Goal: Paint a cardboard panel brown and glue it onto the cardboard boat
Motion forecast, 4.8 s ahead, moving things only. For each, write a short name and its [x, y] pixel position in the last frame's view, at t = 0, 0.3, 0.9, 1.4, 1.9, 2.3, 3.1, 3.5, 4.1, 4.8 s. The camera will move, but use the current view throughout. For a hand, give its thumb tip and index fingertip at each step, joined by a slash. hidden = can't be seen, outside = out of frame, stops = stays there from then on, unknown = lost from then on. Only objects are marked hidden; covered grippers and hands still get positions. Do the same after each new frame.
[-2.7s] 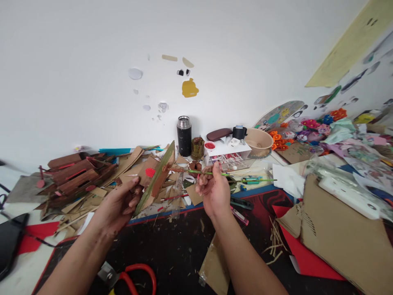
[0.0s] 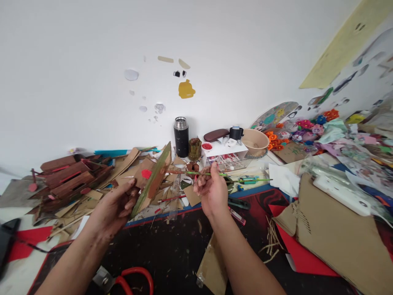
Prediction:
thin green paintbrush: [197, 174] [199, 171] [198, 173] [196, 174] [202, 170] [198, 173] [200, 172] [203, 170] [203, 171] [206, 168]
right hand: [215, 160]/[204, 174] [218, 158]/[207, 172] [216, 158]/[206, 176] [215, 158]/[203, 174] [221, 157]/[208, 170] [217, 159]/[205, 175] [220, 158]/[207, 172] [222, 157]/[210, 170] [222, 157]/[210, 173] [226, 157]/[214, 169]

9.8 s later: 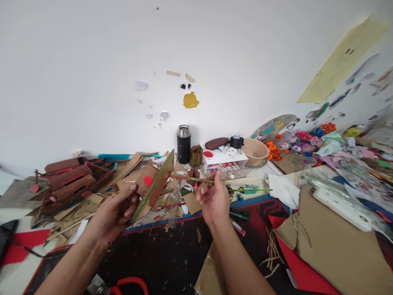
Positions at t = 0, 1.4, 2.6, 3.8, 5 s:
green and brown cardboard boat: [154, 187] [147, 182] stops
thin green paintbrush: [201, 180] [186, 191] [183, 193] [181, 196] [178, 198]
left hand: [141, 185]/[135, 194] [132, 182]/[129, 188] stops
right hand: [218, 169]/[206, 181] [198, 175]/[189, 191] [196, 176]/[186, 192] [196, 177]/[185, 196] [191, 179]/[182, 197]

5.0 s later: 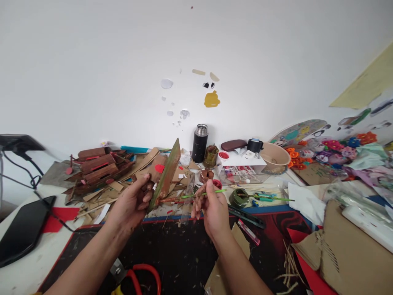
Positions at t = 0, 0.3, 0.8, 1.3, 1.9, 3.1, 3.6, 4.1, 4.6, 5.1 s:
thin green paintbrush: [195, 196] [200, 192] [195, 196] [191, 200] [202, 191] [195, 196] [197, 194] [193, 198] [189, 200] [196, 195]
right hand: [210, 179]/[198, 196] [214, 177]/[201, 192] [209, 179]/[198, 195] [205, 181]/[193, 197] [217, 176]/[203, 191] [209, 179]/[198, 196] [212, 178]/[199, 194] [207, 181]/[194, 197] [201, 182]/[191, 199] [209, 179]/[197, 195]

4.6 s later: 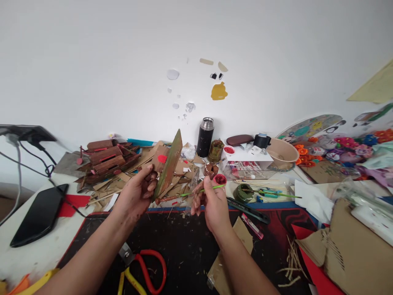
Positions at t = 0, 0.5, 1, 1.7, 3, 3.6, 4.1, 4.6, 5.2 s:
green and brown cardboard boat: [167, 166] [167, 166] [167, 165] [168, 167] [174, 169] [171, 168] [173, 168] stops
thin green paintbrush: [194, 193] [201, 188] [199, 190] [196, 190] [209, 183] [199, 189] [202, 187] [209, 184] [212, 182]
left hand: [156, 165]/[151, 172] [155, 165]/[150, 172] [156, 165]/[150, 173] [157, 165]/[152, 173] [162, 169]/[157, 175] [160, 167]/[156, 174] [162, 168]/[156, 175] stops
right hand: [207, 175]/[196, 191] [215, 172]/[203, 188] [212, 174]/[200, 190] [210, 174]/[198, 190] [226, 169]/[211, 184] [213, 172]/[201, 189] [218, 171]/[205, 186] [226, 169]/[212, 184] [229, 169]/[215, 183]

